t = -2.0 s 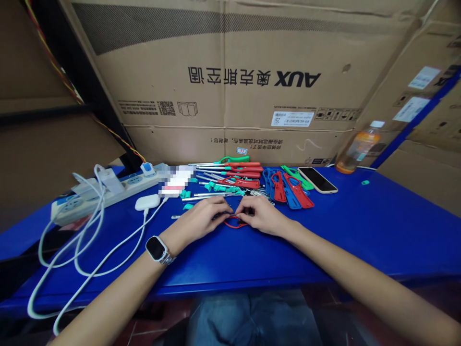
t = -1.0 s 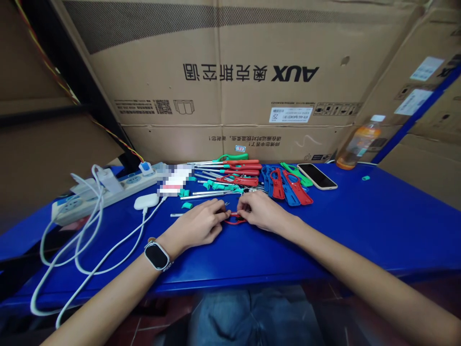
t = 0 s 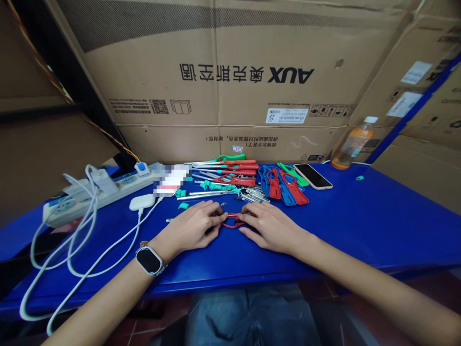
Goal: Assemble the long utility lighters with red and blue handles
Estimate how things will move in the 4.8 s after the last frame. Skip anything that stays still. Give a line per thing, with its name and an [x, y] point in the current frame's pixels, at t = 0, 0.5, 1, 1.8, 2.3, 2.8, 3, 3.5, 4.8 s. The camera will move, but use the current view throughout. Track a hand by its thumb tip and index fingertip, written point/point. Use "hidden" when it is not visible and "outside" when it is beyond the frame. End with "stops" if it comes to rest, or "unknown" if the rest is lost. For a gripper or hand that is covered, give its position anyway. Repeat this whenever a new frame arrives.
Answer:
left hand: [220, 224]/[228, 221] [230, 223]/[235, 222] [228, 224]/[232, 223] [229, 222]/[235, 220] [240, 213]/[240, 210] [244, 225]/[241, 210] [241, 225]/[239, 214] [241, 225]/[239, 216] [225, 212]/[227, 217]
right hand: [241, 230]/[238, 221] [248, 223]/[237, 218] [250, 219]/[246, 223] [249, 216]/[246, 216] [250, 211]/[247, 209] [251, 214]/[248, 212] [251, 216]/[248, 215] [249, 216]/[245, 215] [241, 212]/[237, 215]

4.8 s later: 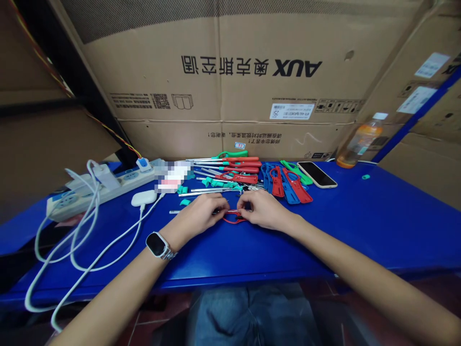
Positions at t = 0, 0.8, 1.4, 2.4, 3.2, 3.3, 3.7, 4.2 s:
left hand: [226, 210]/[228, 214] [222, 217]/[229, 217] [225, 220]/[230, 220] [224, 219]/[228, 221] [231, 220]/[231, 211] [231, 221]/[231, 209] [215, 197]/[219, 199] [217, 186]/[219, 185]
right hand: [242, 209]/[238, 213] [241, 209]/[240, 213] [243, 216]/[240, 218] [242, 217]/[240, 218] [237, 180]/[237, 176] [235, 180]/[237, 177] [237, 185]/[235, 184] [230, 183]/[230, 185]

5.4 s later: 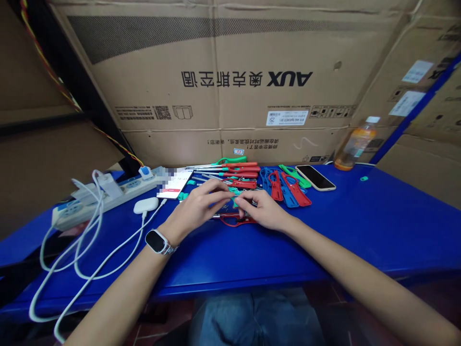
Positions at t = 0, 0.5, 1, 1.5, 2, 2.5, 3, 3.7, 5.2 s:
small green plastic trigger: [236, 202] [230, 217] [235, 219] [237, 218] [238, 218] stops
red lighter handle cover: [241, 184] [241, 184] [241, 184] [241, 184] [241, 184] [241, 184] [241, 184] [238, 183] [245, 206]
left hand: [229, 202]/[238, 199] [226, 213]/[230, 216] [230, 216]/[234, 220] [233, 216]/[229, 216] [230, 222]/[231, 222] [230, 222]/[230, 225] [230, 222]/[231, 226] [228, 210]/[229, 211] [229, 197]/[217, 217]
right hand: [234, 200]/[240, 216] [246, 224]/[250, 228] [249, 222]/[255, 231] [246, 218]/[254, 226] [237, 220]/[236, 217] [238, 217]/[238, 220] [240, 218]/[241, 222] [237, 186]/[236, 183] [249, 214]/[245, 202]

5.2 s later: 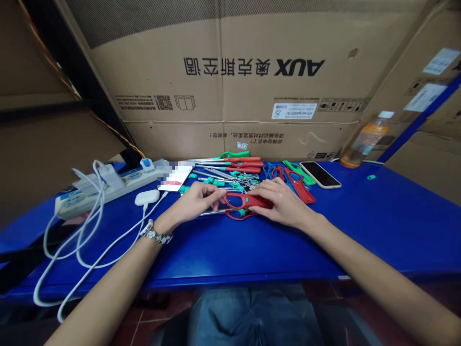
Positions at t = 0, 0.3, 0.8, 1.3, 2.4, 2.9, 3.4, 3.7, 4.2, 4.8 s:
red lighter handle cover: [246, 201] [247, 210] [246, 210] [245, 211] [243, 216] stops
purple-handled screwdriver: [282, 210] [282, 210] [282, 210] [282, 210] [282, 210] [284, 208] [286, 206] [266, 182] [242, 175] [257, 172]
left hand: [230, 191]/[218, 211] [227, 213]/[226, 207] [223, 213]/[223, 213] [224, 213]/[222, 213] [238, 219]/[237, 213] [240, 211]/[237, 211] [263, 196]/[260, 198] [263, 183]/[259, 186] [234, 188]/[231, 191] [244, 208]/[239, 205]
right hand: [251, 209]/[247, 197] [253, 216]/[248, 208] [251, 214]/[246, 208] [250, 217]/[248, 211] [242, 225]/[243, 216] [267, 202]/[268, 201] [267, 196]/[271, 195] [255, 164]/[258, 169] [235, 174]/[239, 177] [252, 166]/[253, 171]

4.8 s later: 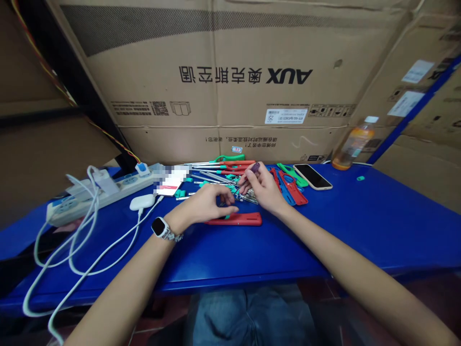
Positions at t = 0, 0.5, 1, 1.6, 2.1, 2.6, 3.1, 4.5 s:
red utility lighter body with metal tube: [225, 220] [217, 215] stops
red lighter handle cover: [236, 219] [228, 213] [228, 214] [228, 214] [228, 213] [229, 213] [228, 214] [231, 211]
purple-handled screwdriver: [249, 175] [261, 177] [262, 177] [262, 178] [259, 181] [264, 177] [262, 179] [254, 183]
left hand: [238, 210]/[233, 207] [235, 220]/[232, 213] [245, 204]/[244, 205] [242, 203]/[240, 207] [242, 203]/[241, 207] [244, 203]/[244, 206] [245, 204]/[243, 208] [247, 216]/[241, 213]
right hand: [245, 169]/[247, 174] [257, 171]/[259, 174] [260, 170]/[261, 175] [260, 172]/[260, 176] [254, 177]/[257, 180] [257, 172]/[262, 177] [257, 173]/[262, 177] [247, 180]/[252, 184]

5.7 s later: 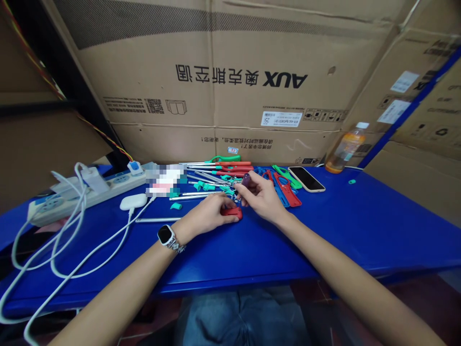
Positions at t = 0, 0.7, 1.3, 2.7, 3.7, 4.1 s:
left hand: [242, 217]/[237, 214] [257, 174]/[250, 178] [253, 172]/[247, 174] [254, 177]/[247, 182] [243, 217]/[237, 215] [242, 217]/[237, 215]
right hand: [234, 188]/[242, 192] [234, 185]/[236, 181] [231, 188]/[241, 182] [232, 188]/[248, 186] [239, 177]/[231, 177] [236, 167]/[245, 171]

